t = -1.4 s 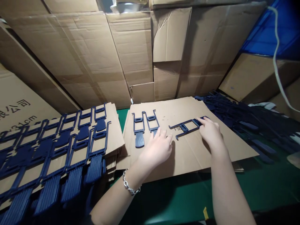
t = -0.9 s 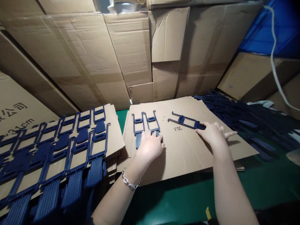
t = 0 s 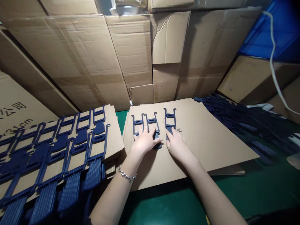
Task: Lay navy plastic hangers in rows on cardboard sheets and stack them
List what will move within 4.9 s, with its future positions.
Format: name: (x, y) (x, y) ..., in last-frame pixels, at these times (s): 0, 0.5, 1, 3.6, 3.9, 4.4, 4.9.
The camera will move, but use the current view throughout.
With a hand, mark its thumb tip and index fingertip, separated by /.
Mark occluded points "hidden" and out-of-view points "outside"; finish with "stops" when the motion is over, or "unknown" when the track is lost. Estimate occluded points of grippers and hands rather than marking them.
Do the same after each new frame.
navy plastic hanger: (170, 124) (166, 126) (165, 127) stops
navy plastic hanger: hidden hidden hidden (230, 100) (170, 111) (166, 120) (191, 119)
navy plastic hanger: hidden hidden hidden (239, 100) (162, 113) (164, 119) (140, 118)
left hand: (163, 138)/(155, 127) (164, 134)/(156, 126) (160, 133)/(148, 123) (226, 157)/(236, 142) (160, 118)/(146, 101) (165, 113)/(163, 116) (144, 113)/(139, 121)
right hand: (169, 140)/(167, 131) (164, 141)/(164, 136) (163, 144)/(163, 139) (227, 106)/(223, 101) (160, 109)/(161, 107) (166, 109)/(161, 115) (193, 126)/(192, 117)

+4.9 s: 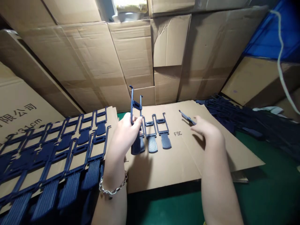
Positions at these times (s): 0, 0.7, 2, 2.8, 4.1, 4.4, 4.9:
navy plastic hanger: (191, 122) (181, 132) (177, 130) stops
navy plastic hanger: (137, 121) (138, 118) (147, 126) (142, 110) (191, 124) stops
left hand: (141, 116)/(137, 124) (141, 120)/(138, 117) (149, 126)/(145, 130) (151, 113)/(145, 110) (196, 181)/(194, 167) (196, 181)/(194, 170) (197, 185)/(194, 164)
right hand: (193, 129)/(192, 119) (182, 128)/(182, 123) (175, 131)/(178, 128) (149, 129)/(145, 119) (193, 135)/(196, 132) (194, 135)/(198, 133) (236, 111)/(238, 114)

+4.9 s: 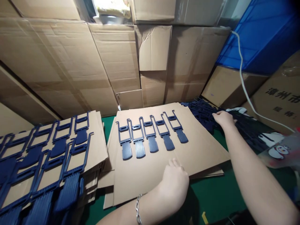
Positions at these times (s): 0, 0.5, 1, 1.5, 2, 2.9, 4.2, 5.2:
navy plastic hanger: hidden hidden hidden hidden (215, 93) (148, 123) hidden (189, 125)
navy plastic hanger: hidden hidden hidden hidden (217, 93) (147, 124) (137, 129) (140, 131)
navy plastic hanger: hidden hidden hidden hidden (220, 92) (146, 123) (136, 127) (138, 128)
left hand: (184, 186)/(181, 166) (181, 181)/(180, 164) (181, 176)/(180, 163) (182, 176)/(180, 166) (194, 180)/(194, 158) (141, 126)/(143, 124) (131, 127)/(136, 127) (134, 127)/(139, 128)
right hand: (214, 114)/(216, 116) (206, 116)/(212, 116) (212, 120)/(211, 115) (219, 110)/(215, 106) (215, 100)/(212, 94) (142, 132)/(143, 133) unknown

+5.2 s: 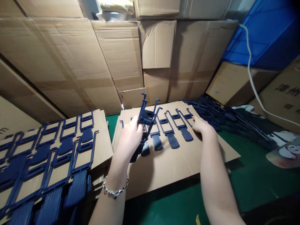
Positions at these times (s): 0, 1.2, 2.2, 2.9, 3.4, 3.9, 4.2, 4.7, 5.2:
navy plastic hanger: (144, 128) (175, 146) (147, 135) (139, 153) (134, 161) (134, 163) (134, 163) (134, 158) (135, 157)
navy plastic hanger: (143, 126) (173, 143) (145, 132) (103, 136) (83, 143) (89, 141) (88, 140) (91, 140) (94, 140)
brown cardboard sheet: (173, 144) (171, 140) (171, 133) stops
left hand: (139, 125)/(144, 126) (161, 149)/(167, 151) (142, 124)/(147, 124) (112, 113)/(110, 109) (84, 118)/(78, 120) (92, 117)/(85, 117) (92, 117)/(84, 117) (95, 115)/(89, 115) (99, 116)/(93, 116)
right hand: (195, 127)/(193, 116) (150, 186)/(154, 176) (148, 150)/(147, 150) (138, 164)/(139, 168) (133, 180)/(134, 180) (136, 192)/(136, 188) (138, 198)/(138, 197) (137, 183)/(141, 189) (139, 181)/(144, 189)

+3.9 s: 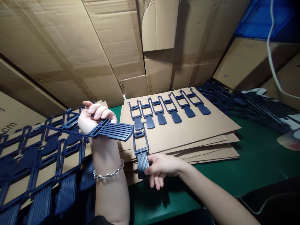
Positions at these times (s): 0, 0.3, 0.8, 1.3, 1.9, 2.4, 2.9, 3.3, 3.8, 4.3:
navy plastic hanger: (141, 150) (141, 150) (140, 146) (141, 145) (140, 144) (140, 147) stops
navy plastic hanger: (93, 130) (91, 129) (94, 129) (98, 128) (102, 128) (137, 129) (153, 128) (166, 138) (162, 144) (158, 144)
left hand: (92, 106)/(85, 105) (93, 105)/(84, 105) (95, 103)/(89, 103) (100, 104)/(93, 103) (104, 103)/(97, 102) (154, 100)/(161, 104) unknown
right hand: (145, 176)/(144, 172) (148, 181)/(147, 180) (145, 168)/(149, 174) (147, 167)/(152, 173) (145, 165)/(151, 171) (161, 150)/(154, 153) (165, 134)/(163, 139) (172, 150)/(168, 150) (163, 155)/(164, 143) (155, 157)/(158, 143)

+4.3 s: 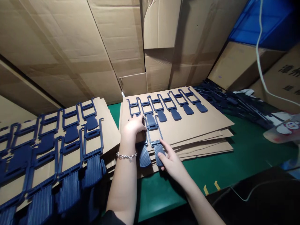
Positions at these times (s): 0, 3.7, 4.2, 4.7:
navy plastic hanger: hidden hidden (221, 81) (242, 70)
bunch of navy plastic hangers: hidden hidden (223, 87) (244, 76)

